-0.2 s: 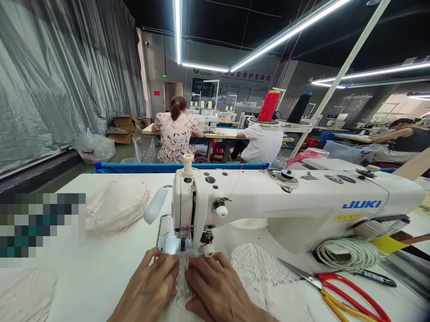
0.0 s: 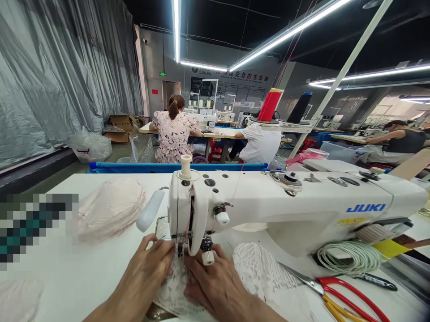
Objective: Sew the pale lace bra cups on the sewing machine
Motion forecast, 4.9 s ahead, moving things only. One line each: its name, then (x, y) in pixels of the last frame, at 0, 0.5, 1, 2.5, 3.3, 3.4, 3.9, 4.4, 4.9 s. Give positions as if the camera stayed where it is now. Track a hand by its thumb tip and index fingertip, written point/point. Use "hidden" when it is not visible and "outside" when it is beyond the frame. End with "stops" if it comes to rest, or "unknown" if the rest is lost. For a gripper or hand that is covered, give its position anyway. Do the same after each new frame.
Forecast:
pale lace bra cup: (175, 284) (175, 274) (173, 273) (175, 274) (177, 275) (178, 275) (174, 258) (167, 242) (169, 245)
left hand: (172, 257)/(176, 264) (176, 301)/(176, 304) (165, 292)/(170, 309) (174, 298)/(174, 314) (168, 302)/(179, 310) (170, 304)/(182, 306) (182, 291)/(186, 281) (179, 271)/(185, 262) (174, 281)/(183, 273)
right hand: (184, 284)/(184, 262) (187, 314)/(185, 303) (184, 294)/(180, 297) (195, 299)/(188, 307) (191, 307)/(187, 321) (191, 306)/(186, 321) outside/(187, 277) (182, 306)/(184, 254) outside/(189, 276)

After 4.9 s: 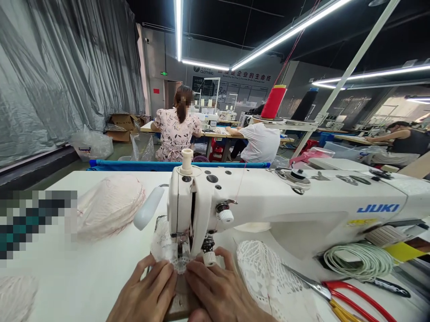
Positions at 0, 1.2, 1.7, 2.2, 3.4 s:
pale lace bra cup: (168, 245) outside outside outside outside
right hand: outside/(188, 278) outside outside outside (176, 313)/outside

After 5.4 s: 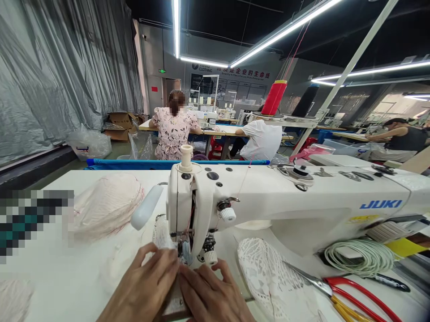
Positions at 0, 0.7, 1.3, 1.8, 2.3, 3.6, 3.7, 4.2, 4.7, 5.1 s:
pale lace bra cup: (138, 252) (140, 244) (128, 286) outside hidden hidden hidden hidden hidden hidden
left hand: (175, 272)/(181, 266) (166, 269)/(183, 263) (152, 309)/(165, 308) outside unknown
right hand: outside/(183, 284) outside/(182, 284) outside/(172, 306) outside unknown

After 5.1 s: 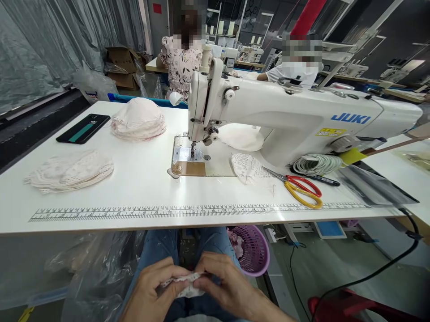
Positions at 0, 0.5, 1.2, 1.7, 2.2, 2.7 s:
pale lace bra cup: (185, 284) (180, 283) (185, 283) (188, 288) (180, 269) (158, 179)
left hand: (189, 277)/(190, 282) (185, 268)/(180, 282) (186, 264)/(183, 281) (191, 276)/(188, 290) (182, 265)/(180, 271) (183, 159)/(180, 165)
right hand: (194, 280)/(198, 286) (195, 299)/(198, 296) (198, 296)/(203, 299) (189, 283)/(199, 288) (185, 267)/(198, 270) (196, 171)/(200, 180)

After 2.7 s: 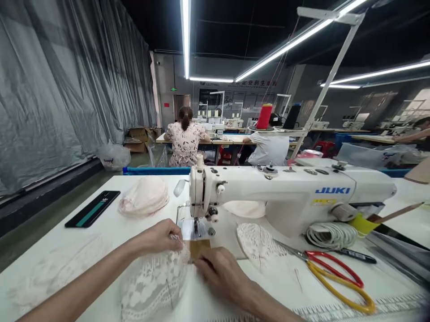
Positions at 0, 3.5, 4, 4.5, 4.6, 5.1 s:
pale lace bra cup: (155, 282) (176, 226) (178, 224) (177, 225) (177, 225) (178, 221)
left hand: (182, 248)/(180, 256) (197, 242)/(198, 241) (198, 248)/(198, 241) (199, 250)/(198, 241) (200, 247)/(197, 241) (200, 237)/(199, 239)
right hand: (197, 264)/(203, 277) (203, 245)/(200, 238) (203, 243)/(201, 241) (203, 244)/(200, 237) stops

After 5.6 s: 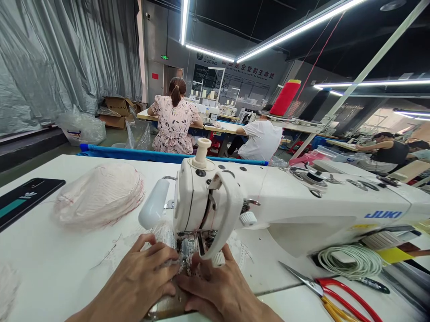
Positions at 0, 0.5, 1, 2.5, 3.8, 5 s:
left hand: (184, 273)/(181, 274) (176, 273)/(184, 272) (179, 277)/(183, 274) (181, 276)/(183, 272) (188, 286)/(184, 274) (179, 274)/(181, 286)
right hand: (183, 309)/(176, 281) (190, 306)/(180, 280) (192, 297)/(185, 275) (191, 278)/(189, 267) (186, 288)/(188, 267) (187, 292)/(190, 273)

